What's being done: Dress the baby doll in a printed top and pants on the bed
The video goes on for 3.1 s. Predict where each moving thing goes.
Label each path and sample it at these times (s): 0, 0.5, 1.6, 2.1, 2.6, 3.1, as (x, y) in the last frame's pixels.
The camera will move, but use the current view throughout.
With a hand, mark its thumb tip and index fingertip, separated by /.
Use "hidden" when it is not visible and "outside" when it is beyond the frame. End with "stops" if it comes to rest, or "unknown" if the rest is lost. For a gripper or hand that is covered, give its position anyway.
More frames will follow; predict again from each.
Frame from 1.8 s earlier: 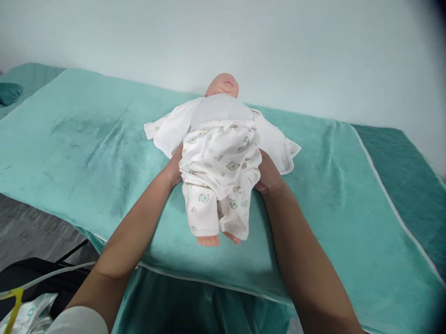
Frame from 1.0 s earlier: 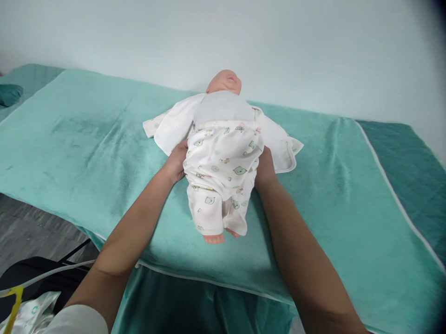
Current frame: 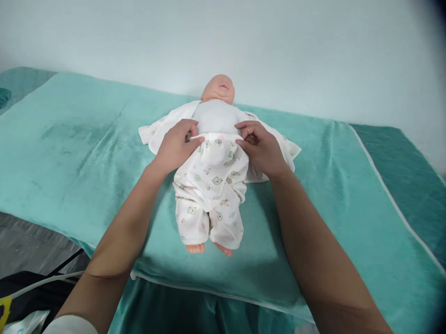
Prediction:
white printed baby pants: (211, 186) (211, 175) (212, 168) stops
left hand: (202, 139)/(195, 138) (195, 120)/(190, 123) (193, 116)/(192, 118) (213, 113)/(204, 114) (201, 103)/(196, 110) (203, 111)/(200, 115)
right hand: (234, 140)/(244, 141) (228, 121)/(233, 124) (226, 109)/(232, 116) (233, 119)/(233, 125) (235, 109)/(238, 119) (232, 118)/(234, 118)

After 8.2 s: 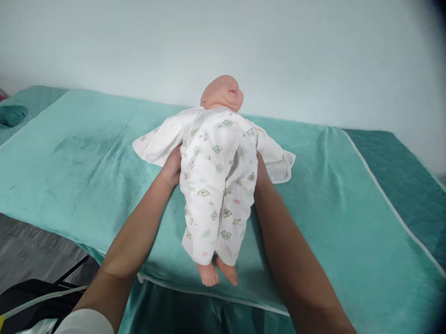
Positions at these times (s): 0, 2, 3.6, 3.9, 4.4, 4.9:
baby doll: (222, 95) (223, 93) (217, 106) (214, 109) stops
left hand: (195, 145)/(199, 140) (200, 146)/(197, 148) (192, 136)/(201, 143) (183, 132)/(184, 131) (203, 128)/(197, 131) (186, 145)/(190, 138)

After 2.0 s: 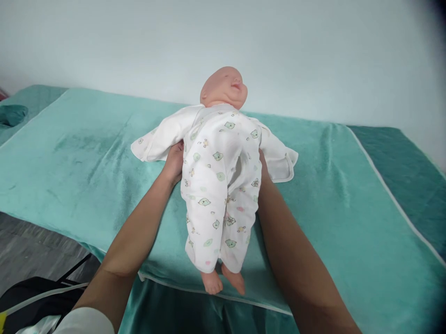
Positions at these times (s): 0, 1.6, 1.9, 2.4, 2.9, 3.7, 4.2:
baby doll: (224, 89) (218, 102) (215, 107) stops
white printed baby pants: (220, 184) (217, 181) (215, 183) (214, 186) (213, 181) (207, 190) (207, 200)
left hand: (201, 145)/(198, 146) (192, 134)/(201, 141) (183, 130)/(184, 129) (203, 125)/(197, 129) (186, 143)/(190, 137) (183, 256)/(186, 256) (175, 270)/(178, 267)

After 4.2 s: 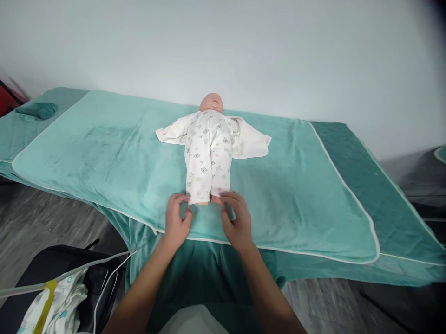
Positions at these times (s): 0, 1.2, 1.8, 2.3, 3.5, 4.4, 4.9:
white printed baby pants: (208, 158) (219, 151) (213, 155) (212, 154) (211, 147) (206, 158) (206, 158)
left hand: (187, 206)/(190, 201) (225, 200)/(226, 190) (201, 190)/(204, 191) (197, 151)/(199, 140) (194, 143)/(194, 147) (170, 153)/(173, 147) (171, 152)/(171, 146)
right hand: (225, 206)/(218, 200) (233, 202)/(231, 203) (232, 199)/(231, 203) (223, 154)/(221, 146) (221, 157)/(218, 156) (254, 152)/(265, 149) (237, 131)/(244, 130)

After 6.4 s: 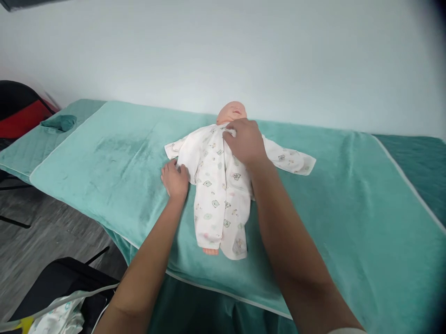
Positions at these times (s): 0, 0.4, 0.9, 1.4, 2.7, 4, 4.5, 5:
left hand: (182, 166)/(179, 160) (184, 161)/(184, 161) (225, 176)/(236, 173) (203, 174)/(203, 186) (232, 123)/(232, 127) (228, 124)/(234, 123) (232, 125)/(234, 126) (233, 122)/(232, 125)
right hand: (228, 134)/(225, 131) (227, 135)/(220, 131) (219, 138)/(212, 133) (227, 135)/(221, 130) (238, 122)/(237, 125) (238, 122)/(234, 129) (240, 127)/(237, 125) (245, 127)/(237, 127)

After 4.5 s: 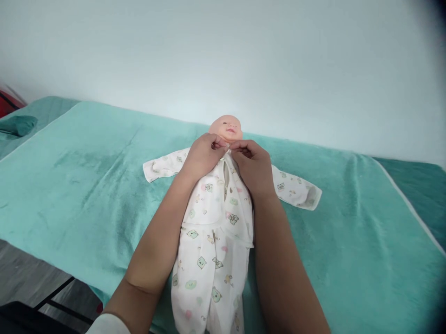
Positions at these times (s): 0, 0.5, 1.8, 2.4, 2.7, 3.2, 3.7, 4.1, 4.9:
left hand: (224, 148)/(226, 149) (225, 145)/(225, 148) (220, 164)/(225, 165) (228, 161)/(223, 165) (226, 162)/(223, 166) (221, 164)/(225, 161) (221, 164)/(224, 159) (219, 168)/(223, 164) (225, 192)/(218, 192)
right hand: (234, 152)/(231, 149) (240, 153)/(230, 152) (224, 183)/(231, 178) (233, 167)/(231, 166) (230, 169)/(228, 165) (223, 173)/(227, 166) (221, 178)/(225, 166) (226, 191)/(230, 175) (230, 195)/(238, 206)

